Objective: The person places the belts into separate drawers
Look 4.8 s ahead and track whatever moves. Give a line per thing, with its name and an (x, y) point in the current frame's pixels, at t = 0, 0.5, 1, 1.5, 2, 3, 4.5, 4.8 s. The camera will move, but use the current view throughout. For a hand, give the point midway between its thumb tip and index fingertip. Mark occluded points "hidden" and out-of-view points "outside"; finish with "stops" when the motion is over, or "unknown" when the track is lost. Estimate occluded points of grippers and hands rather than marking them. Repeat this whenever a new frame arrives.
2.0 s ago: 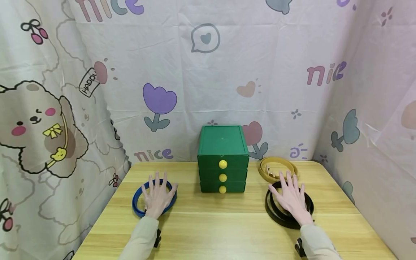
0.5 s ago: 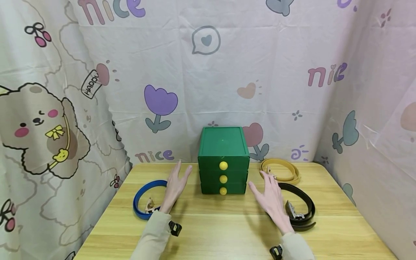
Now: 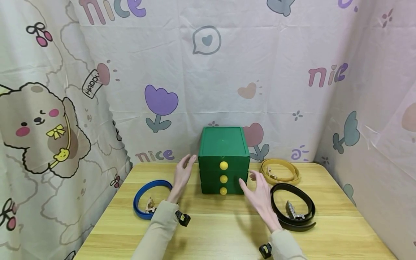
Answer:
left hand: (187, 156) (194, 152) stops
right hand: (241, 177) (232, 175) (225, 172) (219, 169) (218, 167) (219, 170) (219, 179) (219, 180)

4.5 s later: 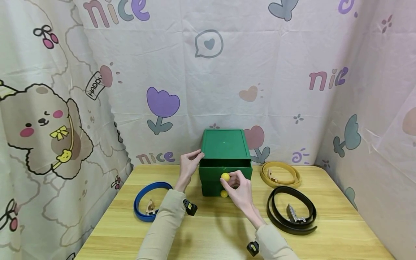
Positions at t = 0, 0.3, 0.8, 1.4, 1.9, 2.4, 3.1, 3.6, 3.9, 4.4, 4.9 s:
green drawer with yellow knob: (225, 170) (225, 171) (225, 173) (225, 174) (226, 176) (226, 177) (227, 179) (226, 181) stops
right hand: (220, 181) (220, 182) (220, 184) (221, 188) (223, 193) (222, 195) (223, 200) (224, 203) (224, 204) (224, 206) (229, 206)

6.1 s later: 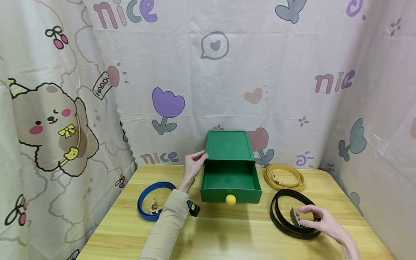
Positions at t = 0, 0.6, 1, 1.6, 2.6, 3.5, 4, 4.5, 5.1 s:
right hand: (298, 218) (300, 227) (299, 229) (302, 229) (303, 229) (300, 231) (300, 232) (301, 232) (301, 226)

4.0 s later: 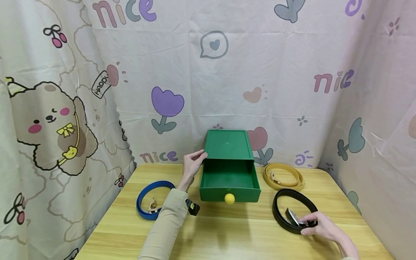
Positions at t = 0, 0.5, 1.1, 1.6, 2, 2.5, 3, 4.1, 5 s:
coiled black belt: (294, 212) (295, 212) (295, 209) (296, 203) (295, 190) (291, 177) (279, 166) (231, 171) (230, 174)
right hand: (299, 231) (300, 231) (300, 225) (299, 214) (299, 202) (294, 190) (283, 178) (236, 181) (232, 180)

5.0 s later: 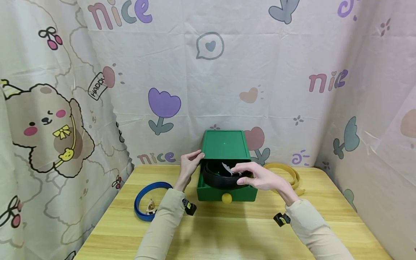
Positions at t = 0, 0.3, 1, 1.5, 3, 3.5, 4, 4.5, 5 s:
right hand: (229, 180) (229, 179) (226, 178) (226, 183) (226, 186) (228, 183) (233, 171) (237, 185) (228, 197)

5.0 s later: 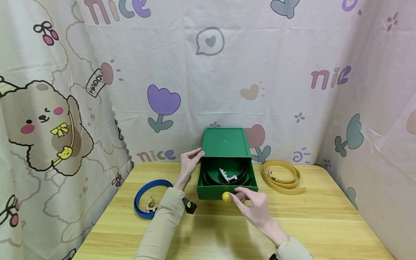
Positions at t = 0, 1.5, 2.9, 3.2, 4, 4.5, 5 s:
green drawer with yellow knob: (227, 188) (226, 183) (226, 174) (226, 173) (226, 169) stops
right hand: (228, 196) (221, 194) (221, 185) (221, 183) (221, 177) (221, 174) (221, 173)

